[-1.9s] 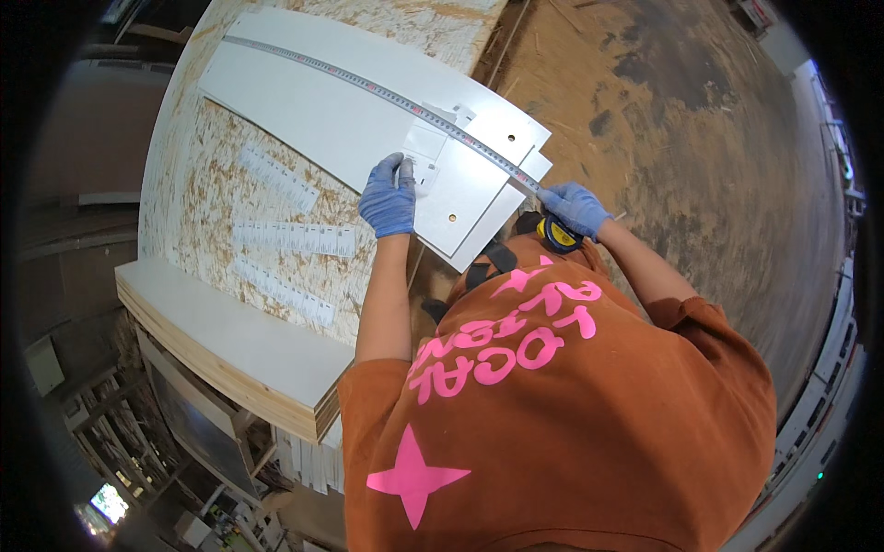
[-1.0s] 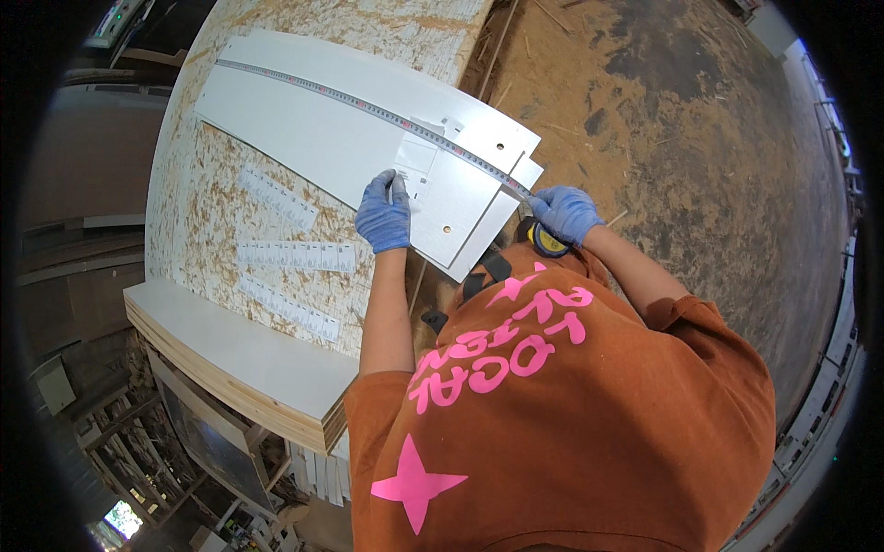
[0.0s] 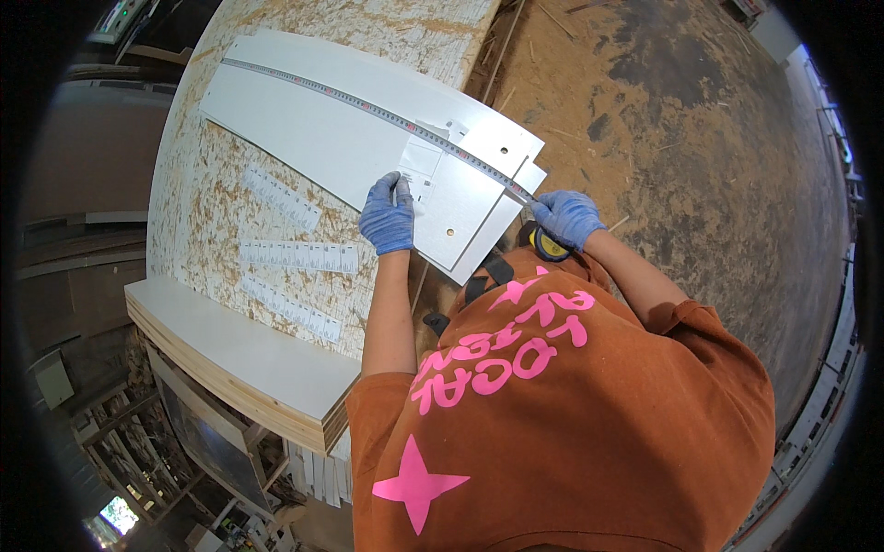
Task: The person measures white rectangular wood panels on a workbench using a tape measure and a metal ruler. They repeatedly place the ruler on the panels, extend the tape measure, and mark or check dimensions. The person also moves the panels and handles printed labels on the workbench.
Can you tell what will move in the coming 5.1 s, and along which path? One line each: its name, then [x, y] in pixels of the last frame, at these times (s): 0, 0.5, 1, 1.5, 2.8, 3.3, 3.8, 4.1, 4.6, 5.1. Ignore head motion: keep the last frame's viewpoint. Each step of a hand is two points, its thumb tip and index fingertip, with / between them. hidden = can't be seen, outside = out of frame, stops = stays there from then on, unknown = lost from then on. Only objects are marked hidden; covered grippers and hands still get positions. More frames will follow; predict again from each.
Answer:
yellow and black tape measure: [550, 243] [550, 242] [550, 242] [543, 231] [528, 123] [582, 133] [546, 30] [529, 53] [397, 149] [360, 141]
small stack of white panels: [374, 132] [374, 132] [374, 132] [374, 132] [360, 124] [375, 100] [370, 28] [370, 32] [354, 29] [354, 29]
strip of printed labels: [421, 163] [421, 162] [420, 163] [398, 202] [408, 266] [418, 202] [429, 145] [426, 203] [314, 350] [233, 347]
left hand: [402, 180]/[393, 177] [401, 180]/[393, 178] [402, 181]/[393, 177] [377, 214]/[369, 211] [409, 208]/[378, 217] [456, 188]/[406, 194] [435, 78]/[397, 93] [417, 170]/[404, 167] [324, 317]/[310, 318] [263, 300]/[254, 305]
right hand: [535, 208]/[542, 215] [536, 207]/[541, 215] [535, 206]/[541, 212] [519, 196]/[517, 213] [487, 119]/[491, 121] [553, 126]/[540, 133] [517, 19]/[509, 19] [495, 37]/[484, 42] [369, 159]/[362, 150] [338, 288]/[336, 282]

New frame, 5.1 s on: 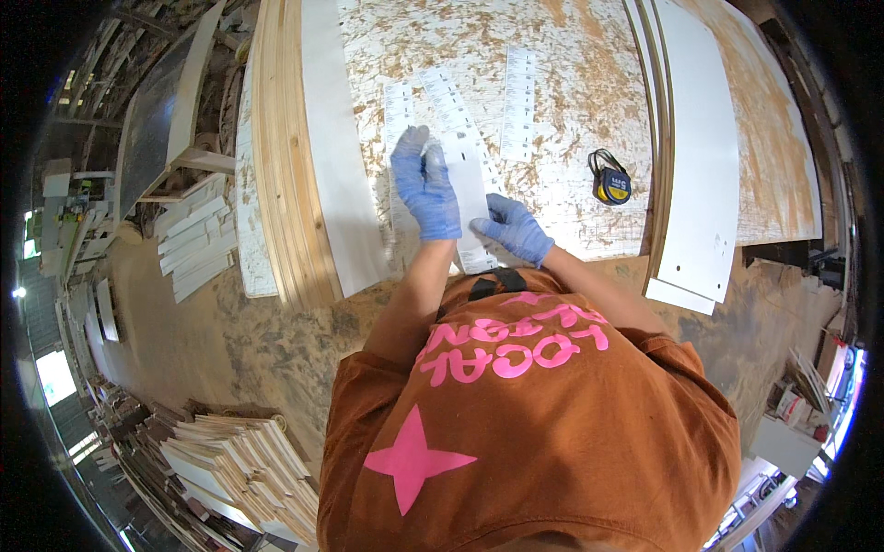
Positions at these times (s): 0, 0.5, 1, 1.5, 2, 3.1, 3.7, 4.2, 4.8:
white panel with two holes: [336, 138] [336, 138] [336, 138] [336, 138] [336, 138] [336, 138] [320, 108] [327, 108] [388, 112]
strip of printed labels: [470, 200] [527, 186] [584, 133] stops
strip of printed labels: [399, 138] [399, 138] [399, 138] [399, 138] [403, 148] [500, 131] stops
strip of printed labels: [453, 117] [453, 117] [453, 117] [453, 117] [453, 117] [549, 135] stops
left hand: [434, 146]/[414, 131] [472, 187]/[455, 166] [462, 245]/[453, 221] [296, 248]/[267, 229] [330, 232]/[289, 187] [321, 223]/[299, 186] [319, 221]/[300, 183] [312, 221]/[305, 185] [310, 220]/[304, 186]
right hand: [474, 222]/[471, 210] [547, 162]/[546, 158] [593, 108]/[608, 97] [457, 186]/[452, 163] [398, 216]/[394, 182] [506, 176]/[511, 156] [307, 231]/[336, 175] [323, 223]/[347, 171] [454, 193]/[464, 164]

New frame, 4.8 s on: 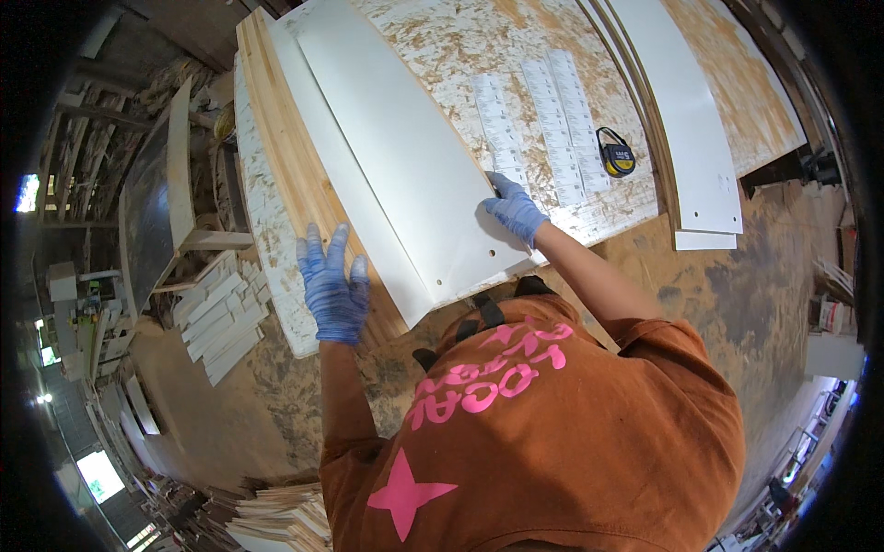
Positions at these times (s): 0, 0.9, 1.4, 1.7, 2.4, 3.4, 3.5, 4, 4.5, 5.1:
yellow and black tape measure: [617, 159] [617, 159] [609, 156] [610, 157] [594, 249] [668, 331] [623, 349] [497, 254] [487, 248] [476, 238]
left hand: [356, 259]/[344, 227] [355, 259]/[342, 226] [351, 263]/[339, 233] [445, 268]/[430, 237] [579, 248]/[568, 228] [237, 64]/[246, 68] [306, 81]/[291, 67] [335, 128]/[318, 109] stops
right hand: [483, 204]/[482, 176] [515, 206]/[514, 185] [591, 167]/[598, 140] [605, 172]/[616, 139] [578, 275]/[578, 223] [630, 332]/[626, 344] [604, 322]/[601, 334] [488, 219]/[483, 229] [480, 217]/[477, 228] [470, 208]/[465, 221]

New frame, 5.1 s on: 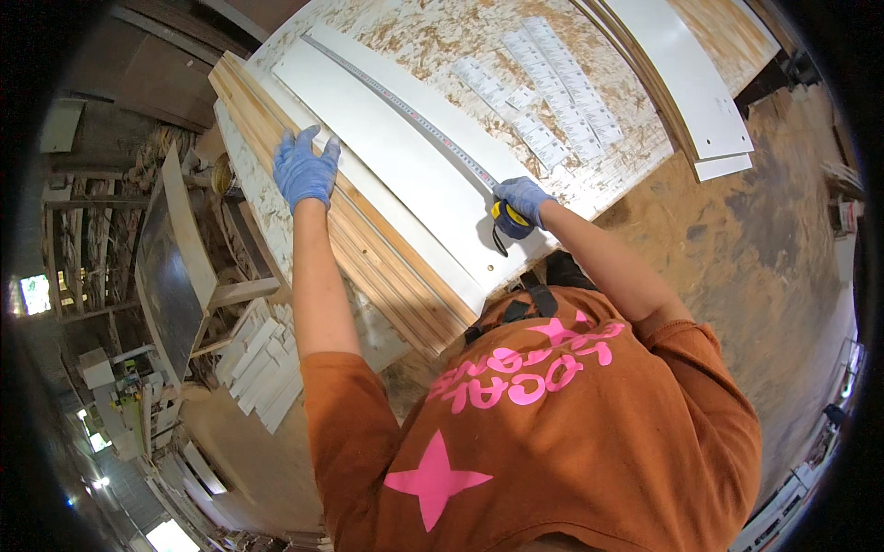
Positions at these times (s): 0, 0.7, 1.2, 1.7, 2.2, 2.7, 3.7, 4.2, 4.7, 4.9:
yellow and black tape measure: [511, 218] [568, 281] [568, 281] [567, 281] [569, 280] [565, 281] [553, 267] [624, 238] [627, 126] [600, 91]
right hand: [496, 191]/[495, 205] [555, 246]/[555, 255] [555, 248]/[554, 256] [554, 247]/[553, 255] [555, 247]/[553, 254] [553, 249]/[554, 255] [533, 231]/[527, 242] [590, 209]/[592, 224] [590, 124]/[595, 125] [567, 90]/[571, 86]

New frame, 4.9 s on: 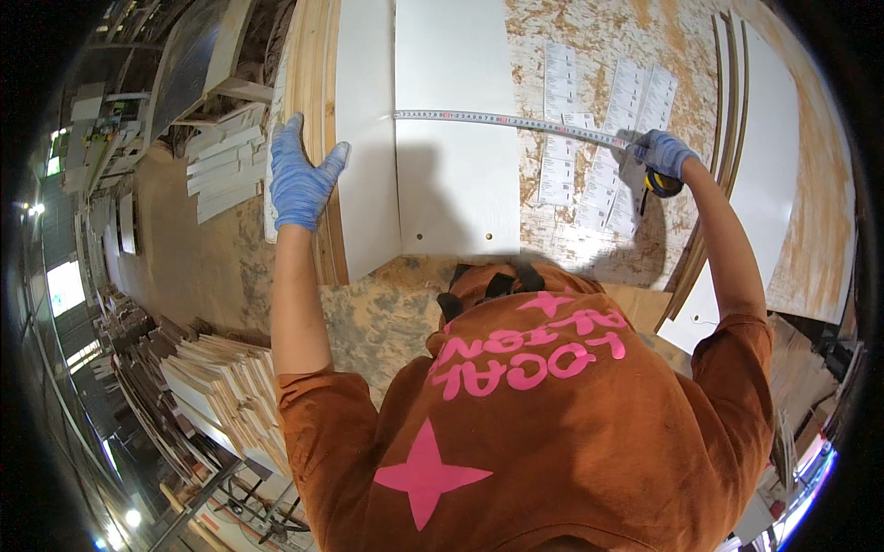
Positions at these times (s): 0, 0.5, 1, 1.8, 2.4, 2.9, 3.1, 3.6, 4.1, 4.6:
yellow and black tape measure: [662, 181] [659, 134] [653, 127] [651, 132] [663, 171] [676, 221] [676, 223] [669, 222] [670, 220] [680, 206]
left hand: [345, 147]/[297, 117] [338, 152]/[300, 121] [336, 155]/[300, 122] [334, 155]/[301, 123] [332, 152]/[295, 126] [327, 154]/[293, 128] [327, 153]/[293, 127] [327, 154]/[294, 126] [457, 153]/[444, 114] [540, 151]/[541, 125]
right hand: [633, 152]/[642, 152] [634, 108]/[627, 99] [625, 102]/[620, 94] [623, 106]/[619, 99] [649, 129]/[648, 138] [692, 188]/[683, 189] [693, 191]/[685, 192] [686, 192]/[685, 195] [686, 193]/[688, 192] [622, 146]/[632, 125]

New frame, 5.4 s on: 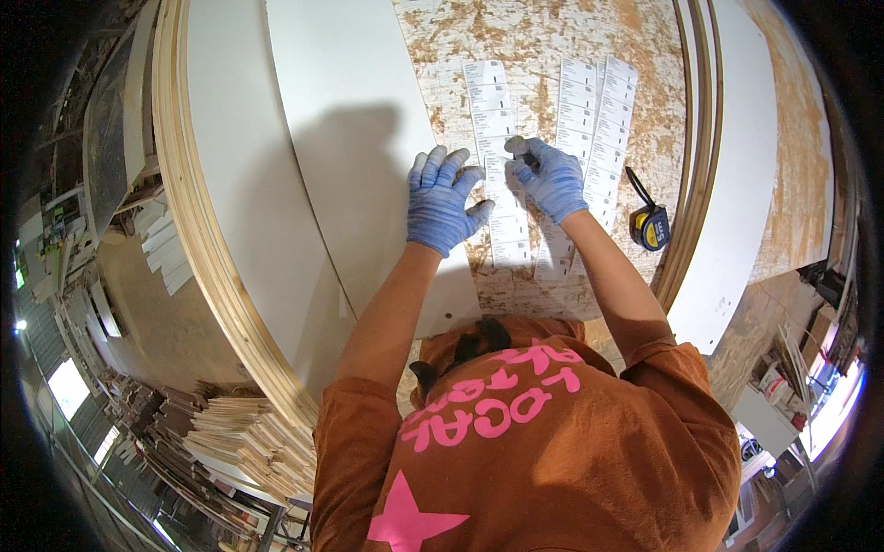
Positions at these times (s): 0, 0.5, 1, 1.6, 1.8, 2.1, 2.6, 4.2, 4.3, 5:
right hand: [516, 165]/[519, 149] [516, 167]/[518, 157] [517, 168]/[515, 159] [512, 166]/[509, 157] [512, 168]/[507, 157] [518, 168]/[512, 157] [585, 161]/[580, 146] [583, 166]/[580, 151] [584, 168]/[579, 153] [575, 193]/[568, 175]

